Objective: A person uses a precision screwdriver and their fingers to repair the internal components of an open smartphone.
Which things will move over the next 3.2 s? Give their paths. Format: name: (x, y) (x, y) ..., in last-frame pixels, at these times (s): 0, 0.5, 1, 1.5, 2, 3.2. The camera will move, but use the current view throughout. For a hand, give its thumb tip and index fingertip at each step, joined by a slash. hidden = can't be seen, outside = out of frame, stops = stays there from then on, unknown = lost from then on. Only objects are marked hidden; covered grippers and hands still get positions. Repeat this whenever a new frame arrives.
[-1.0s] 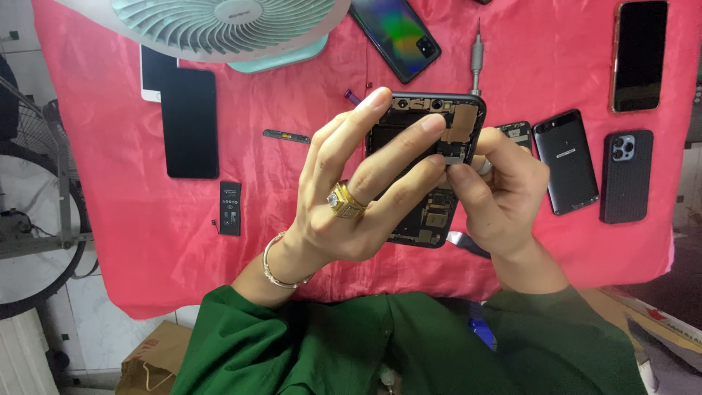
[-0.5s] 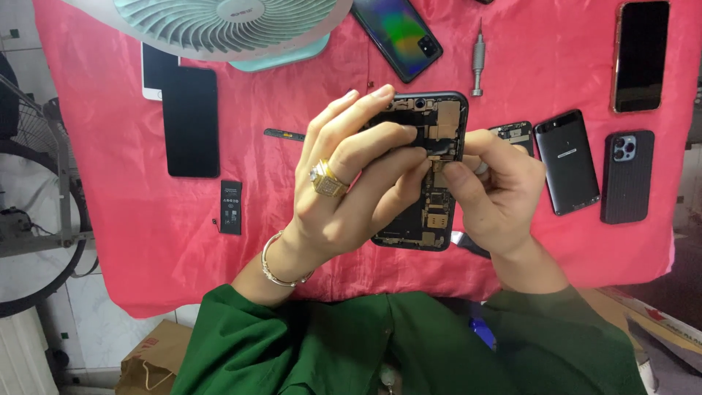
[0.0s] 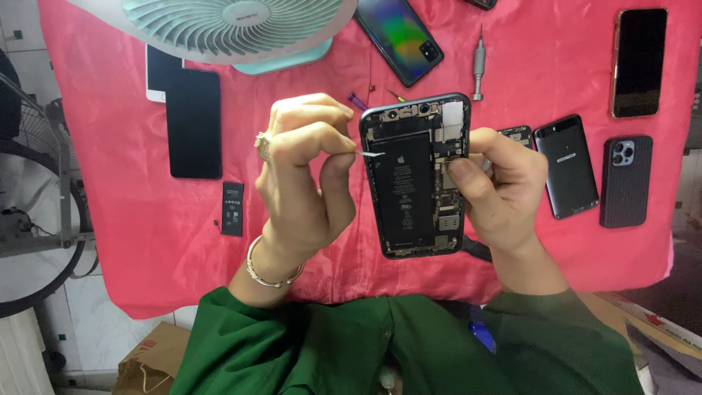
open smartphone with exposed battery: (417, 176) (421, 174) (432, 154) (432, 155) (424, 154) (321, 212)
small metal cover plate: (373, 154) (340, 146) (428, 171) (438, 185) (438, 192) hidden
left hand: (340, 145)/(343, 149) (312, 139)/(314, 143) (414, 151)/(409, 159) (419, 160)/(416, 173) (424, 171)/(412, 183) unknown
right hand: (457, 157)/(448, 157) (461, 151)/(452, 151) (468, 132)/(463, 145) (469, 134)/(464, 149) (462, 133)/(455, 143) (335, 193)/(350, 205)

